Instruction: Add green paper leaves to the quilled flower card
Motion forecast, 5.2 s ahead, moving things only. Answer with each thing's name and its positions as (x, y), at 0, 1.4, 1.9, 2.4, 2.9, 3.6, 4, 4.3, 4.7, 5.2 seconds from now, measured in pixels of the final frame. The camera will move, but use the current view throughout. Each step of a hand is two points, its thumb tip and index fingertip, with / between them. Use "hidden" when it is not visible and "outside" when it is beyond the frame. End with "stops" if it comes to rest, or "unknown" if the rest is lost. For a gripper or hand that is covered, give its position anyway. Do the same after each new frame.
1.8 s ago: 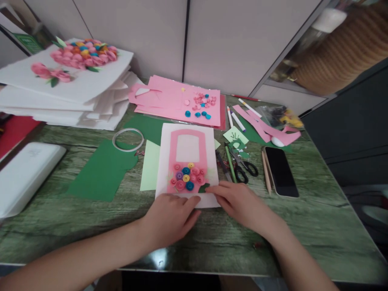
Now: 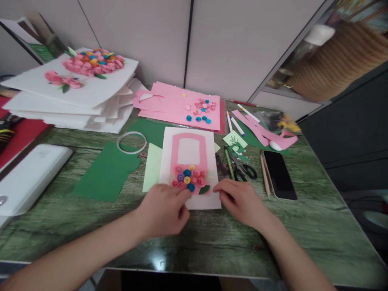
white tape roll: (132, 143) (124, 135) (127, 149) (125, 150) (118, 151) stops
small green paper leaf: hidden hidden hidden (246, 155) (247, 156) (204, 199) (202, 201) stops
left hand: (181, 202)/(184, 200) (128, 141)/(131, 142) (137, 156)/(133, 152) (133, 166)/(134, 158) (145, 158)/(143, 157) (203, 204)/(196, 196) (201, 210)/(207, 197) (202, 208)/(207, 196) (203, 207)/(205, 197) (203, 207)/(205, 200)
right hand: (223, 192)/(213, 193) (254, 160)/(248, 158) (254, 160)/(249, 157) (255, 160)/(250, 158) (255, 159)/(250, 157) (210, 200)/(209, 204) (212, 200)/(213, 208) (212, 201)/(213, 209) (212, 206)/(212, 202) (210, 207)/(208, 205)

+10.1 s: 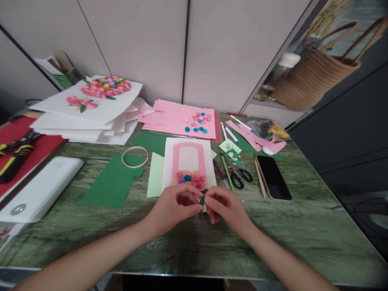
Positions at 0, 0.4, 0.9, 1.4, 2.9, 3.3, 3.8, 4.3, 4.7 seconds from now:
small green paper leaf: (202, 201) (201, 201) (200, 203) (198, 210) (195, 203) (196, 203) (197, 207) (197, 206) (220, 175)
left hand: (203, 208)/(201, 199) (203, 208)/(201, 199) (202, 200)/(201, 197) (201, 200)/(196, 203) (200, 192)/(193, 199) (204, 204)/(195, 209) (203, 203)/(195, 209) (194, 187)/(194, 197) (154, 162)/(151, 157)
right hand: (204, 198)/(207, 207) (201, 199)/(206, 208) (200, 202)/(205, 209) (198, 207)/(203, 214) (198, 207)/(205, 216) (197, 210)/(199, 218) (198, 213)/(199, 219) (202, 213)/(208, 219) (222, 181)/(225, 188)

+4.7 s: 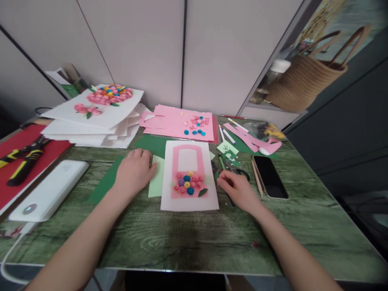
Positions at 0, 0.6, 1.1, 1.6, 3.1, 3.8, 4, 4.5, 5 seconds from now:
white tape roll: (141, 152) (146, 142) (159, 151) (158, 151) (169, 160) (176, 159) (180, 162) (186, 171) (187, 172)
small green paper leaf: (217, 175) (209, 184) stops
black-handled scissors: (237, 171) (237, 171) (234, 171) (233, 172) (231, 172) (236, 172) (208, 185) (209, 187) (207, 191)
left hand: (156, 163)/(152, 159) (157, 156)/(156, 154) (157, 155)/(159, 154) (157, 154)/(157, 156) (169, 168)/(167, 169) (175, 172)/(172, 174) (180, 176)/(177, 178) (187, 183)/(185, 187) (187, 184)/(185, 187)
right hand: (219, 180)/(223, 187) (216, 185)/(218, 189) (235, 178)/(238, 176) (237, 180)/(240, 179) (236, 173)/(239, 173) (232, 179)/(236, 168) (215, 202)/(214, 185) (215, 203)/(213, 189) (211, 209)/(211, 203)

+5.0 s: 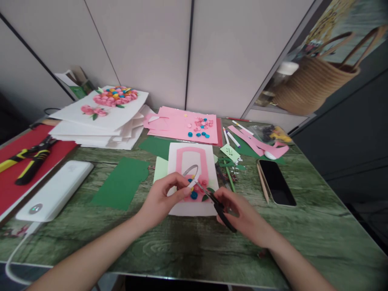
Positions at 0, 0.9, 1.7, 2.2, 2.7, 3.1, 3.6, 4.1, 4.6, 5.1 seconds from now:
black-handled scissors: (212, 197) (211, 205) stops
right hand: (215, 215)/(215, 209) (216, 223)/(214, 206) (217, 221)/(215, 212) (219, 221)/(218, 216) (218, 220)/(220, 216) (219, 219)/(221, 216) (216, 223)/(216, 214) (213, 222)/(210, 216) (213, 222)/(208, 214) (214, 220)/(208, 213)

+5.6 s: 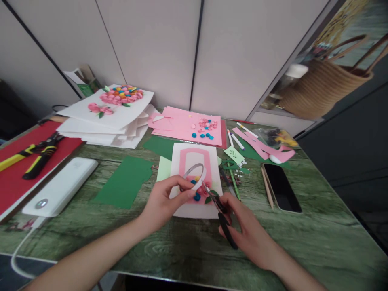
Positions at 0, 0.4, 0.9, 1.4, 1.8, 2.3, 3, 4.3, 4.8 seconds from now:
white tape roll: (195, 176) (195, 177) (197, 178) (197, 179) (198, 178) (197, 178) (198, 178) (137, 156) (137, 156)
left hand: (194, 191)/(193, 192) (195, 192)/(194, 192) (195, 193)/(194, 191) (195, 193)/(194, 191) (194, 194)/(194, 192) (194, 193)/(194, 191) (195, 191)/(194, 191) (193, 189)/(204, 191) (191, 192)/(201, 194)
right hand: (223, 225)/(220, 216) (221, 224)/(219, 211) (221, 223)/(224, 223) (222, 224)/(226, 225) (224, 224)/(226, 224) (221, 223)/(225, 222) (225, 224)/(223, 214) (224, 221)/(220, 202) (225, 221)/(219, 203)

